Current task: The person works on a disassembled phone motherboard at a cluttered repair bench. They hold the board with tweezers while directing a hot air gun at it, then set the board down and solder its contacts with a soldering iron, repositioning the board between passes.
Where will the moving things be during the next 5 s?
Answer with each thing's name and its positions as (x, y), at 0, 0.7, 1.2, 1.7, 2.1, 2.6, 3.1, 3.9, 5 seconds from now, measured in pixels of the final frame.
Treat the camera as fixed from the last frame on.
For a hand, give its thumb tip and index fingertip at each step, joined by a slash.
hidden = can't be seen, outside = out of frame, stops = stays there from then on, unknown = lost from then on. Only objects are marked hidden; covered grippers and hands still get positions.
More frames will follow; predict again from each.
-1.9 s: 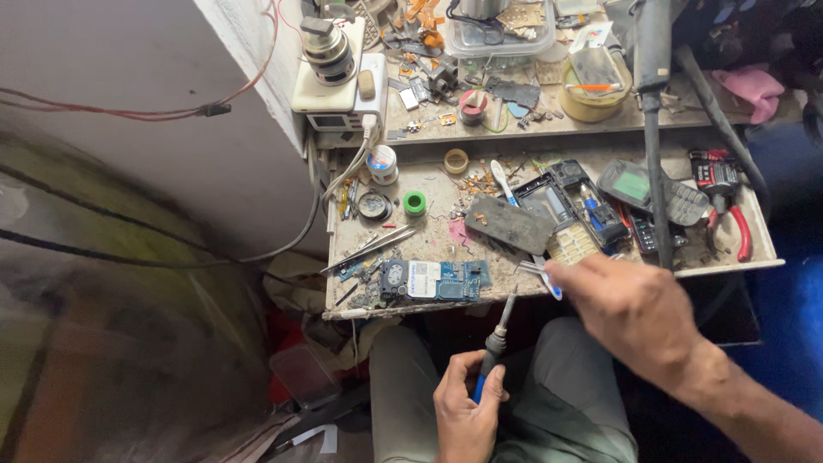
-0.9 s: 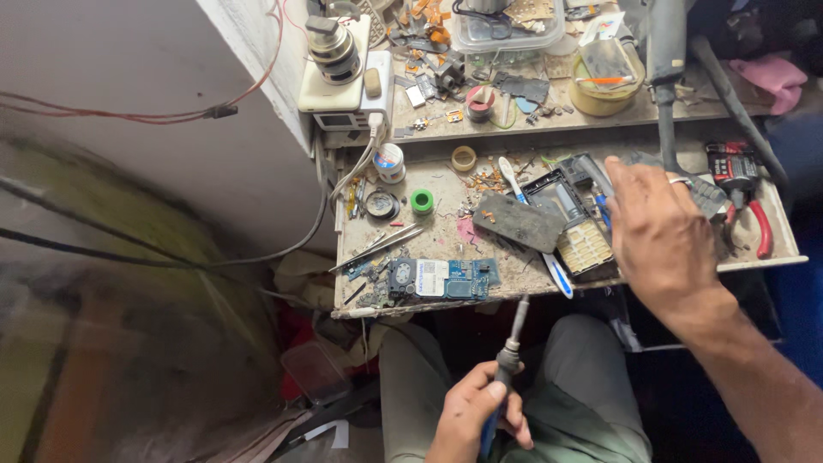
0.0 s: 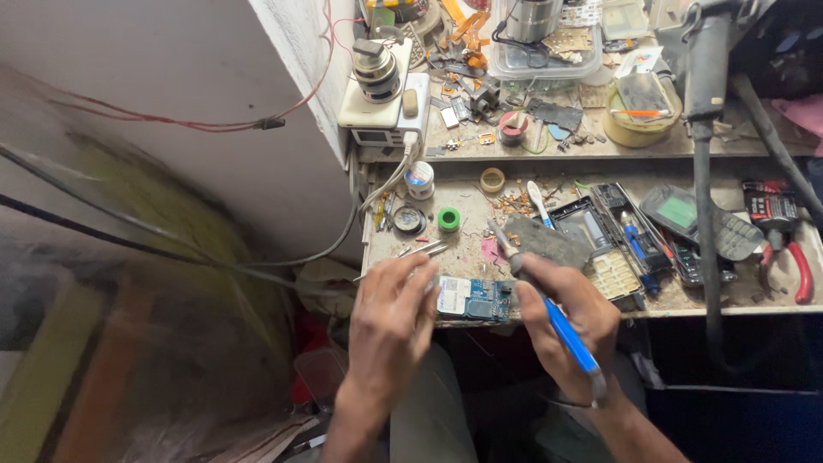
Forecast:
blue soldering iron: (540, 296) (520, 290) (516, 288) (622, 349) (634, 363) (624, 365) (622, 362) (621, 364) (613, 372)
left hand: (439, 288)/(430, 261) (449, 233)/(452, 205) (448, 232)/(453, 207) (475, 312)/(483, 259) (479, 334)/(485, 270) (479, 336)/(481, 263) stops
right hand: (518, 287)/(531, 262) (501, 281)/(511, 261) (497, 282)/(505, 260) (599, 337)/(608, 318) (614, 361)/(618, 345) (604, 362)/(608, 344) (602, 358)/(607, 341) (598, 361)/(605, 344) (589, 371)/(591, 355)

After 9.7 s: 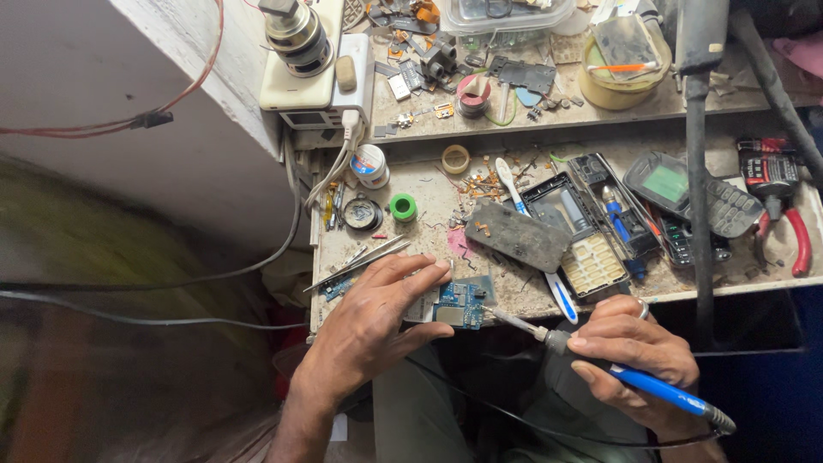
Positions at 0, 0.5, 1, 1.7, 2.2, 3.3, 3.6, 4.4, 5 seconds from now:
blue soldering iron: (601, 363) (600, 366) (603, 361) (600, 364) (604, 364) (614, 355) (659, 348) (646, 328) (504, 249)
blue phone motherboard: (435, 301) (434, 301) (434, 302) (435, 302) (435, 302) (436, 301) (436, 299) (425, 283) (381, 247)
left hand: (449, 335)/(443, 265) (448, 336)/(444, 265) (449, 335)/(443, 264) (450, 335)/(444, 266) (449, 335)/(442, 266) (451, 335)/(442, 265) (451, 331)/(441, 263) (449, 305)/(432, 230) (383, 257)/(335, 184)
right hand: (572, 366)/(575, 345) (571, 366)/(573, 346) (573, 363)/(578, 341) (569, 364)/(572, 343) (574, 364)/(577, 344) (587, 358)/(594, 335) (646, 354)/(641, 333) (606, 334)/(612, 300) (483, 297)/(480, 248)

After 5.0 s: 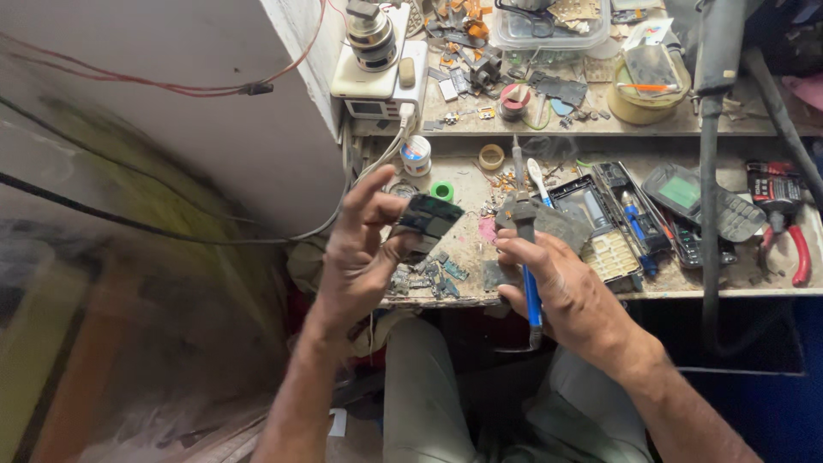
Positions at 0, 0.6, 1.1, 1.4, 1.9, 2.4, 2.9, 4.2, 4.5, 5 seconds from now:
blue soldering iron: (527, 244) (509, 243) (484, 187) (681, 217) (628, 333) (611, 330) (612, 329) (601, 340) stops
blue phone motherboard: (419, 229) (389, 259) (393, 268) (427, 278) (443, 282) stops
small grey square phone screen: (499, 274) (498, 268) (456, 235) stops
left hand: (419, 238)/(387, 168) (386, 269)/(351, 207) (386, 274)/(366, 232) (414, 281)/(422, 256) (461, 312)/(458, 261) (462, 312)/(457, 263) (464, 314)/(461, 264) stops
right hand: (503, 289)/(506, 240) (494, 289)/(488, 233) (465, 227)/(462, 180) (659, 258)/(657, 210) (608, 330)/(613, 307) (588, 327)/(596, 304) (587, 328)/(595, 306) (573, 347)/(577, 319) stops

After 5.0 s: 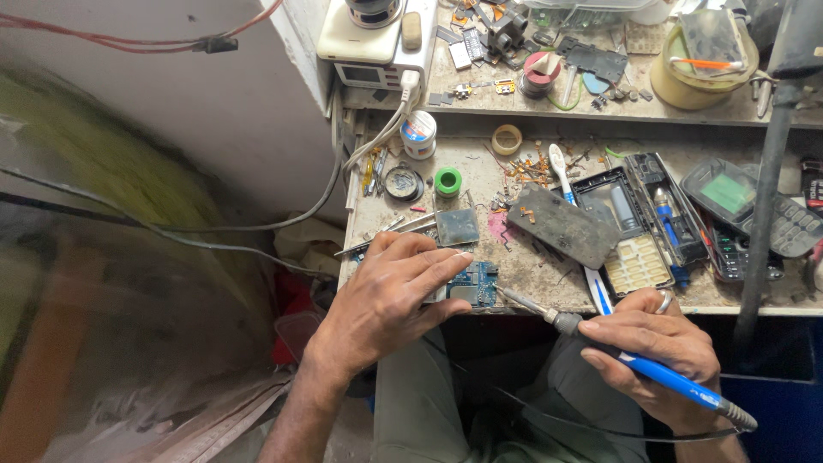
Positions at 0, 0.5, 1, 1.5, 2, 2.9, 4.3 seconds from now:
blue soldering iron: (613, 350) (614, 352) (614, 350) (621, 350) (600, 392) (593, 372) (613, 390)
right hand: (582, 355)/(589, 326) (581, 352)/(589, 322) (582, 352)/(589, 322) (593, 353)/(602, 324) (584, 394)/(595, 362) (574, 368)/(576, 341) (585, 385)/(604, 363)

